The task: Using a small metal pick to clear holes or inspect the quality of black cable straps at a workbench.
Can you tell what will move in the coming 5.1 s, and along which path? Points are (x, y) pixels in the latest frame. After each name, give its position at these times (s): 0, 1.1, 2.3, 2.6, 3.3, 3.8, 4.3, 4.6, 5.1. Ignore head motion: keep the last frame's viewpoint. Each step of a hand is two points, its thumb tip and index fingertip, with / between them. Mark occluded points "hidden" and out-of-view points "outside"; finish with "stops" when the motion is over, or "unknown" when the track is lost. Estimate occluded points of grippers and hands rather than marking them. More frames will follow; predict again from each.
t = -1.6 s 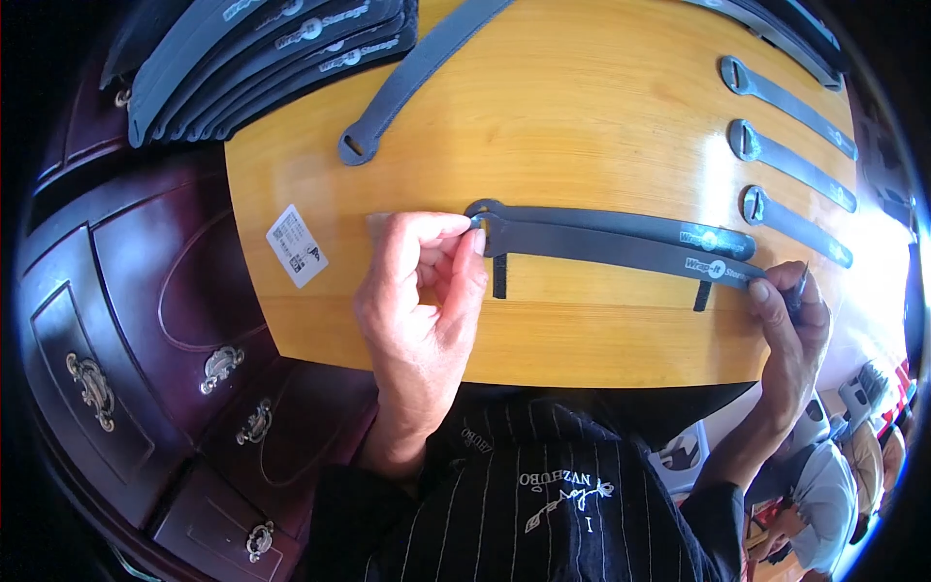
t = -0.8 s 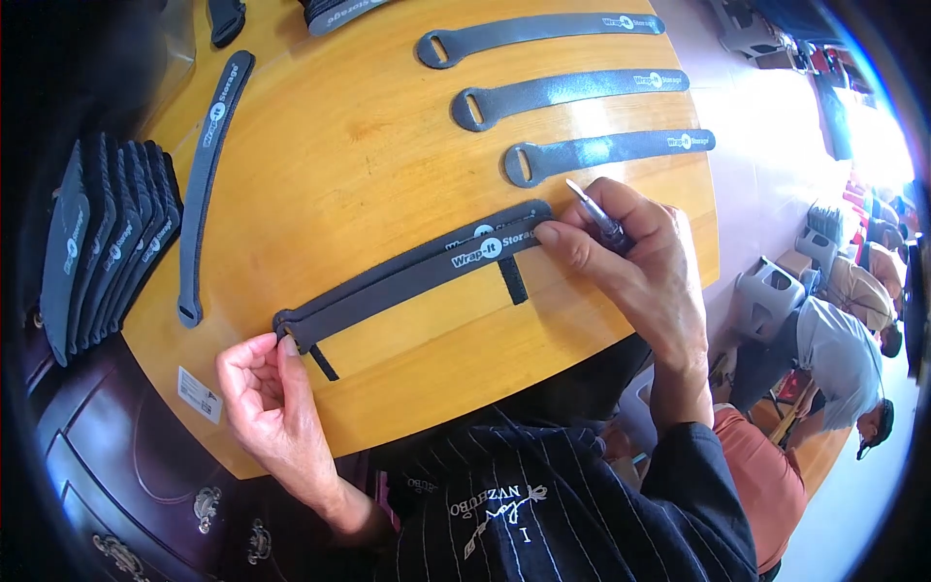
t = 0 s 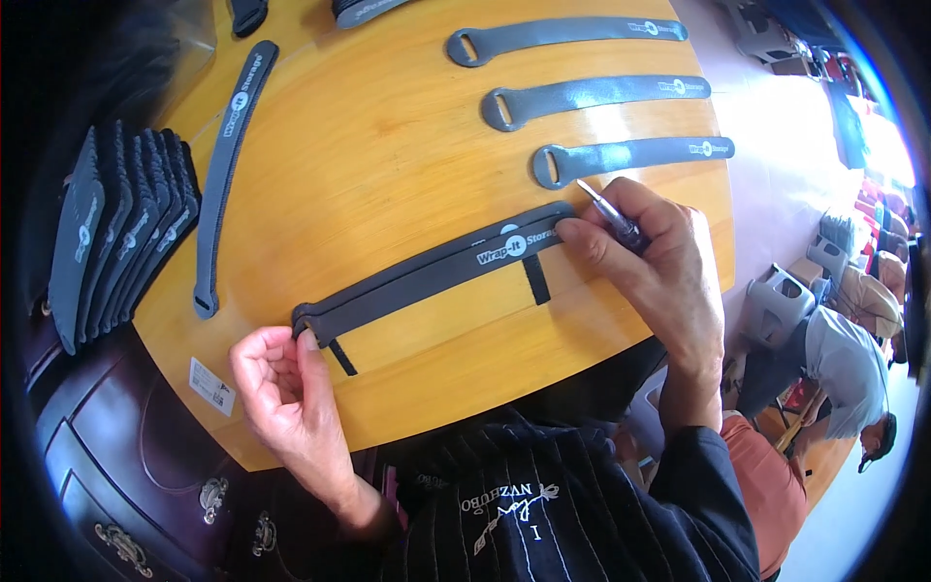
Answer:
small metal pick: (614, 217) (522, 219) (663, 303) (682, 282) (673, 247) (670, 243) (660, 245) (638, 237) (632, 232)
black cable strap: (636, 153) (636, 153) (504, 347) (498, 326) (462, 292) (453, 289) (448, 294) (442, 290) (444, 283)
left hand: (305, 331)/(287, 332) (461, 342)/(426, 264) (373, 402)/(360, 382) (357, 394)/(349, 363) (332, 345)/(307, 336) (325, 338)/(303, 334) (325, 338)/(310, 333) (310, 345)/(297, 341) (306, 341)/(296, 341)
right hand: (571, 227)/(595, 237) (513, 239)/(546, 222) (630, 318)/(649, 301) (640, 300)/(635, 294) (622, 267)/(641, 258) (615, 257)/(636, 248) (603, 254)/(620, 254) (581, 249)/(603, 248) (578, 244)/(597, 247)

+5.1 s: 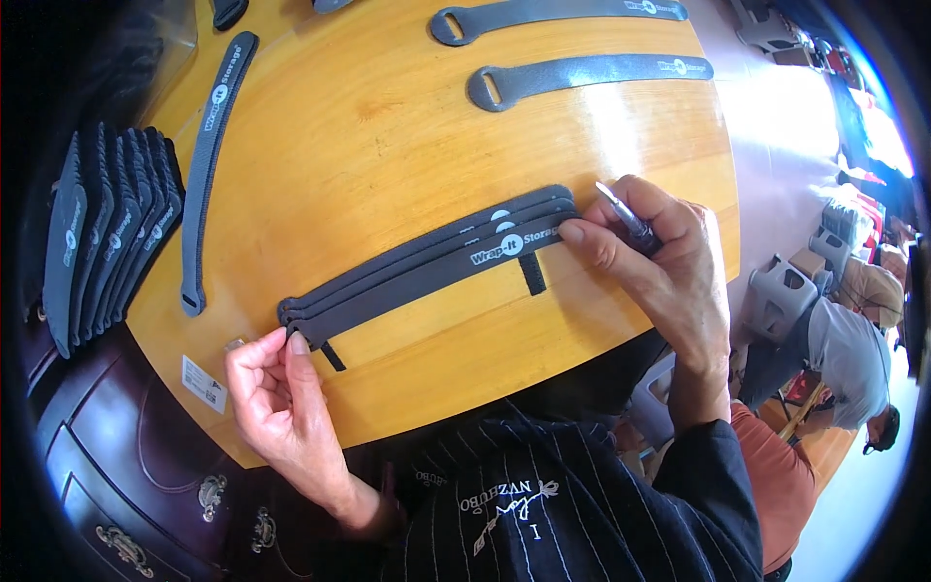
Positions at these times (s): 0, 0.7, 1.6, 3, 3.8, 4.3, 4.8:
small metal pick: (628, 217) (615, 209) (509, 219) (573, 375) (664, 288) (669, 262) (670, 234)
black cable strap: (594, 70) (594, 70) (594, 70) (624, 347) (487, 350) (440, 321) (429, 302)
left hand: (292, 338)/(283, 339) (298, 338)/(287, 342) (430, 347)/(379, 260) (481, 407)/(455, 371) (341, 402)/(351, 368) (323, 357)/(302, 347) (316, 341)/(295, 341)
right hand: (571, 231)/(591, 233) (571, 220)/(594, 211) (480, 246)/(523, 230) (599, 378)/(625, 361) (625, 310)/(615, 296) (613, 285)/(634, 276) (610, 253)/(633, 245)

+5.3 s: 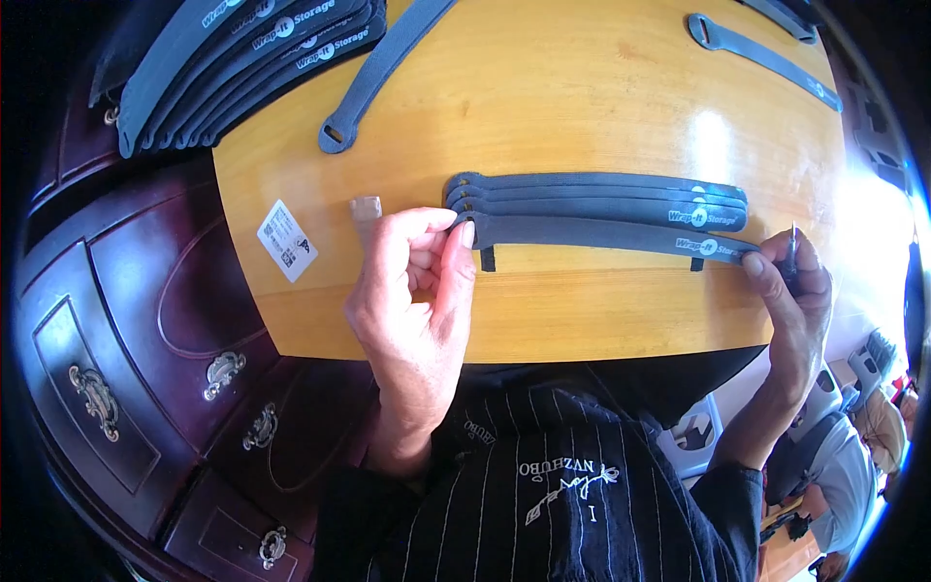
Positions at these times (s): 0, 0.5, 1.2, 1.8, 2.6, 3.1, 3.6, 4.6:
small metal pick: (791, 262) (772, 255) (770, 248) (766, 240) (780, 227) (715, 204) (797, 83) (684, 372)
black cable strap: (770, 60) (770, 60) (770, 60) (770, 60) (770, 60) (770, 60) (758, 61) (636, 361)
left hand: (466, 232)/(446, 218) (444, 231)/(427, 223) (443, 232)/(423, 224) (446, 230)/(424, 224) (435, 228)/(428, 222) (588, 257)/(585, 164) (565, 328)/(576, 275) (583, 383)/(575, 306)
right hand: (745, 254)/(760, 262) (722, 253)/(738, 255) (726, 242)/(740, 253) (731, 231)/(743, 246) (741, 222)/(753, 227) (698, 217)/(723, 216) (780, 78)/(778, 56) (658, 390)/(680, 366)

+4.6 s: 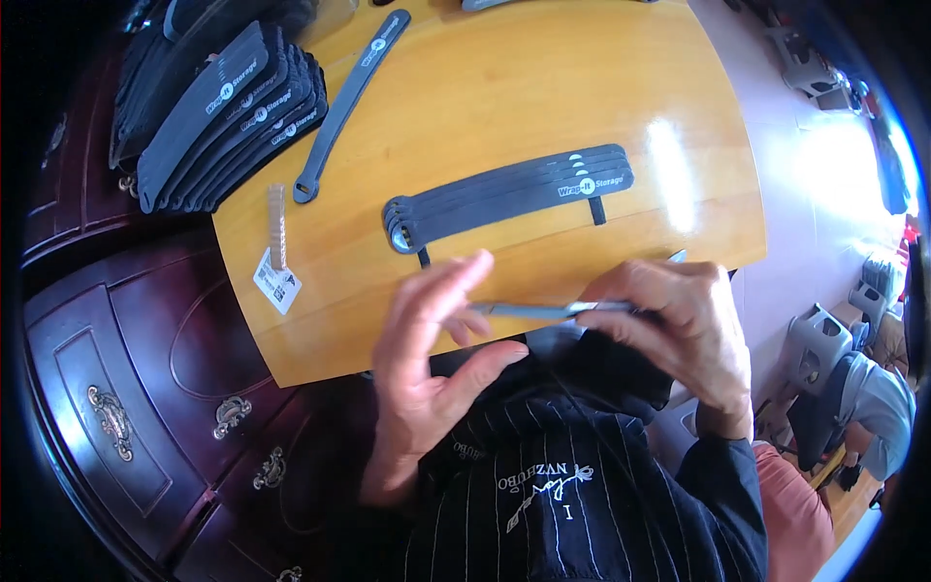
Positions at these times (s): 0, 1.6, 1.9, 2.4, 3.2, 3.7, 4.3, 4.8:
small metal pick: (608, 307) (697, 195) (690, 192) (697, 194) (666, 193) (649, 190) (672, 180) (610, 175)
black cable strap: (560, 311) (517, 228) (513, 228) (518, 225) (515, 226) (513, 225) (508, 223) (520, 203)
left hand: (517, 340)/(480, 269) (409, 260)/(387, 250) (410, 255)/(392, 250) (411, 253)/(397, 250) (392, 254)/(376, 253) (394, 253)/(378, 256) (376, 253)/(371, 254) (403, 215)/(436, 216)
right hand: (587, 329)/(603, 304) (655, 207)/(670, 213) (651, 205)/(665, 210) (653, 202)/(665, 206) (624, 201)/(643, 209) (624, 190)/(643, 196) (629, 182)/(651, 185) (577, 179)/(609, 204)

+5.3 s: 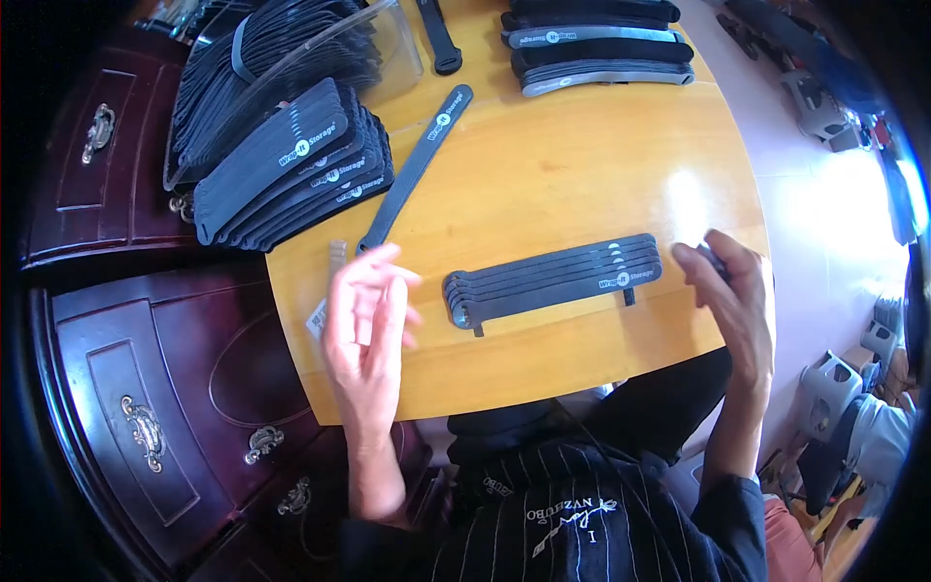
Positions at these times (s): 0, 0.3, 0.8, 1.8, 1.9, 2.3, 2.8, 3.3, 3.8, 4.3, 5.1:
small metal pick: (711, 260) (722, 330) (731, 362) (641, 433) (645, 432) (659, 420) (638, 415) (686, 383) (675, 416) (706, 413) (689, 400)
black cable strap: (413, 166) (415, 160) (430, 202) (570, 381) (627, 405) (637, 406) (617, 395) (631, 406) (625, 394) (660, 396) (622, 399)
left hand: (400, 283)/(395, 254) (398, 233)/(375, 218) (415, 303)/(393, 292) (620, 387)/(601, 381) (646, 412)/(642, 388) (657, 417)/(641, 378) (630, 424)/(623, 373) (660, 437)/(659, 401) (619, 408)/(622, 368) (677, 404)/(668, 371) (634, 399)/(634, 370)
right hand: (678, 245)/(694, 279) (704, 320)/(701, 348) (718, 350)/(711, 372) (638, 445)/(659, 431) (642, 442)/(658, 433) (650, 436)/(640, 425) (640, 428)/(638, 415) (683, 401)/(647, 404) (651, 449)/(655, 396) (689, 436)/(703, 401) (676, 427)/(672, 391)

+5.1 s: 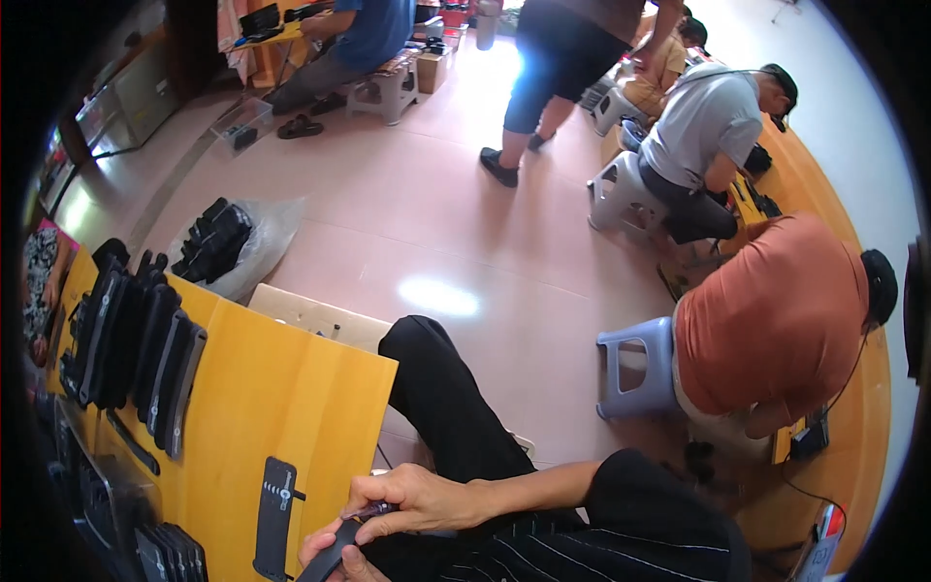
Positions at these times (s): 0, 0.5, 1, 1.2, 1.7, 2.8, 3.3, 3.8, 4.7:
small metal pick: (370, 511) (375, 497) (375, 512) hidden hidden (355, 513) (354, 516) (356, 512) (344, 512)
black cable strap: (326, 559) (329, 563) outside outside outside (319, 563) (318, 565) (322, 568) (357, 572)
left hand: (353, 542)/(330, 532) (347, 544)/(330, 524) (347, 553)/(324, 536) (362, 549)/(335, 538) (351, 553)/(319, 543) (342, 522)/(310, 517) (341, 522)/(309, 518) (340, 520)/(311, 518) (348, 520)/(320, 527)
right hand: (366, 541)/(357, 518) (367, 532)/(363, 522) (362, 537)/(349, 517) (448, 516)/(407, 502) (590, 566)/(512, 559) (371, 516)/(349, 506) (370, 518)/(348, 507) (369, 519)/(349, 507) (376, 513)/(350, 504)

